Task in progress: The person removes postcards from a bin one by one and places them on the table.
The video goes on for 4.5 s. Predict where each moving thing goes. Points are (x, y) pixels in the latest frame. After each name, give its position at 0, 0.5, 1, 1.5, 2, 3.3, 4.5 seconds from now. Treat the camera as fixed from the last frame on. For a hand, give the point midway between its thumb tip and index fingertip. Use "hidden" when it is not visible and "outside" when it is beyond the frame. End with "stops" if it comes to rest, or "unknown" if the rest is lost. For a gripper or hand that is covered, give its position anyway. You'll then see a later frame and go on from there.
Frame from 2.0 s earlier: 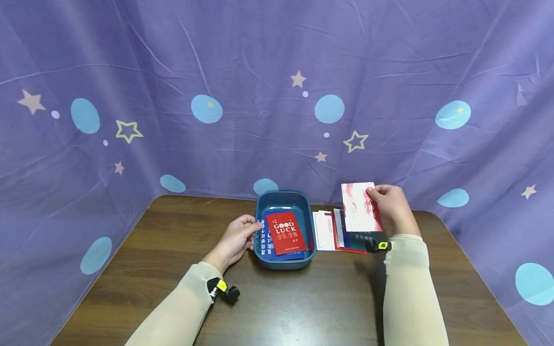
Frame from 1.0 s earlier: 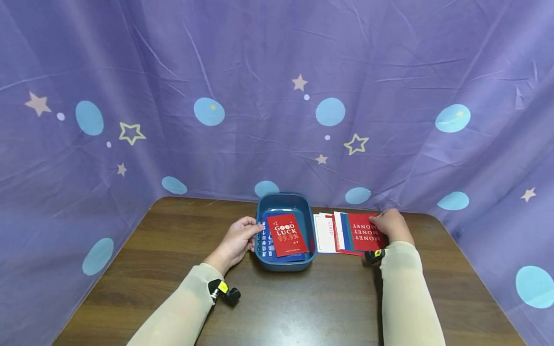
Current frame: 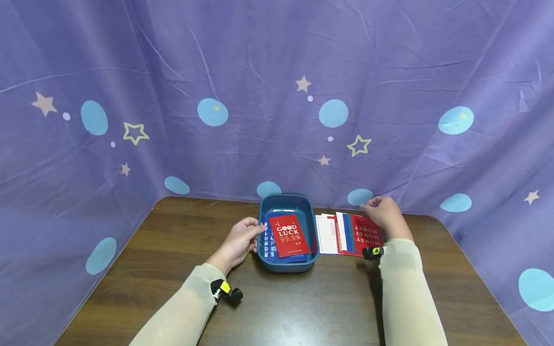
red GOOD LUCK postcard: (289, 235) (289, 235) (289, 235) (289, 235) (288, 237) (294, 220) (355, 211)
right hand: (358, 207) (335, 191) (290, 205) (273, 215) (276, 222) (293, 205) (357, 199)

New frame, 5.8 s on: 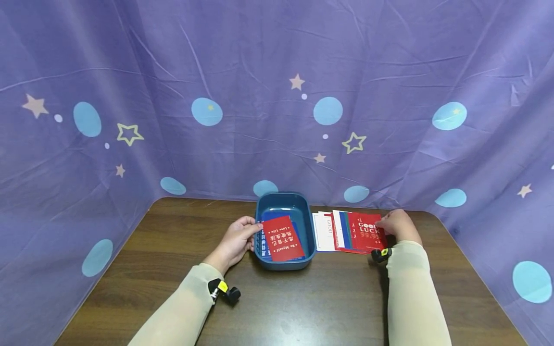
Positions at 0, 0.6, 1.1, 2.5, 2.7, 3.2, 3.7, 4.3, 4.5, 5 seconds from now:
red Be Myself postcard: (282, 238) (282, 238) (282, 238) (281, 237) (281, 233) (297, 213) (325, 210) (362, 206) (373, 211) (376, 228)
right hand: (374, 227) (369, 215) (325, 200) (275, 224) (276, 217) (295, 200) (325, 199) (363, 197) (375, 202) (377, 221)

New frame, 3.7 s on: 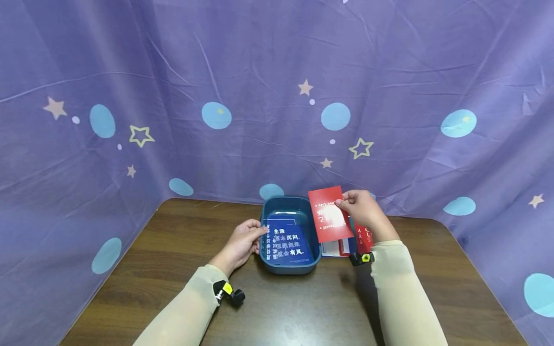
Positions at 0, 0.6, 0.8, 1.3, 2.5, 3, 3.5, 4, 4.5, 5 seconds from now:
red Be Myself postcard: (331, 214) (369, 211) (380, 217) (382, 234) (374, 239) stops
blue postcard with four lines of Chinese text: (289, 243) (289, 243) (289, 243) (289, 243) (289, 243) (289, 243) (289, 243) (289, 243) (287, 242) (295, 232)
right hand: (331, 204) (370, 202) (381, 207) (383, 227) (370, 206) (335, 204) (302, 212) (280, 222) (275, 227) (284, 212)

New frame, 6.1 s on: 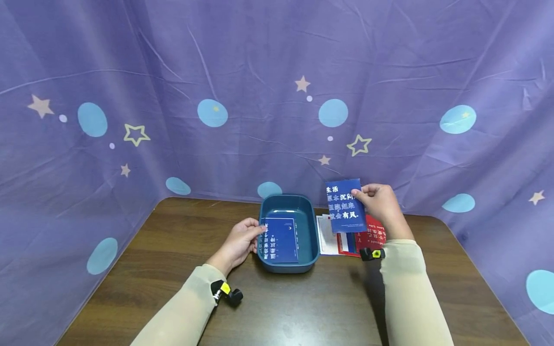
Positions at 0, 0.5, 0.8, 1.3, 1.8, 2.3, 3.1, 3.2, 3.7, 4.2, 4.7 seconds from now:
blue postcard with four lines of Chinese text: (346, 206) (380, 215) (384, 224) (383, 230) (382, 232) (376, 230) stops
right hand: (348, 194) (380, 202) (387, 214) (387, 224) (386, 228) (362, 204) (305, 201) (294, 202) (274, 218) (270, 230) (276, 223)

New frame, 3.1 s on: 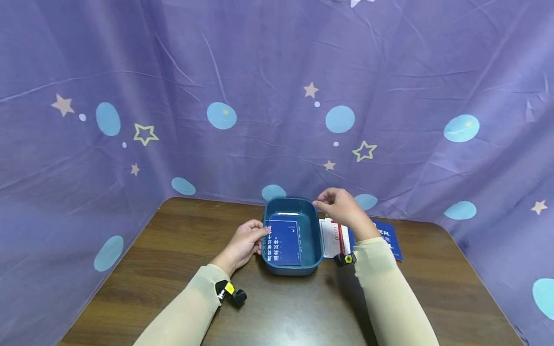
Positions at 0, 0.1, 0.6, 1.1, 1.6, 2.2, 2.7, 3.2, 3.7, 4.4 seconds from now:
blue postcard with two lines of Chinese text: (283, 242) (283, 242) (283, 242) (284, 245) (285, 243) (293, 224) (341, 212) (387, 224) (394, 235) (390, 241)
right hand: (310, 205) (299, 205) (278, 220) (274, 232) (280, 226) (297, 206) (346, 193) (388, 205) (395, 218) (387, 229)

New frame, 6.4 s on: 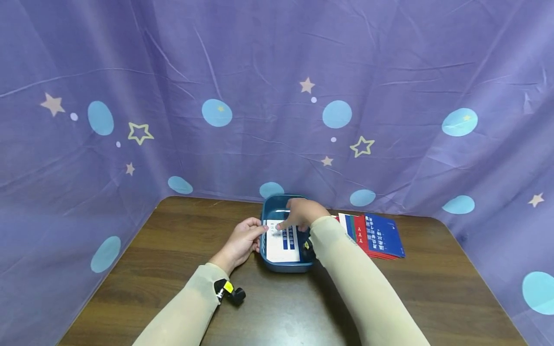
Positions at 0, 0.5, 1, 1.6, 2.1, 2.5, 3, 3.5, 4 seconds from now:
white postcard with blue text blocks: (282, 241) (284, 239) (286, 232) (291, 228) (326, 213) (363, 209) (397, 223) (394, 231) (394, 234)
right hand: (276, 217) (273, 222) (282, 216) (288, 213) (320, 196) (361, 195) (400, 209) (396, 220) (398, 232)

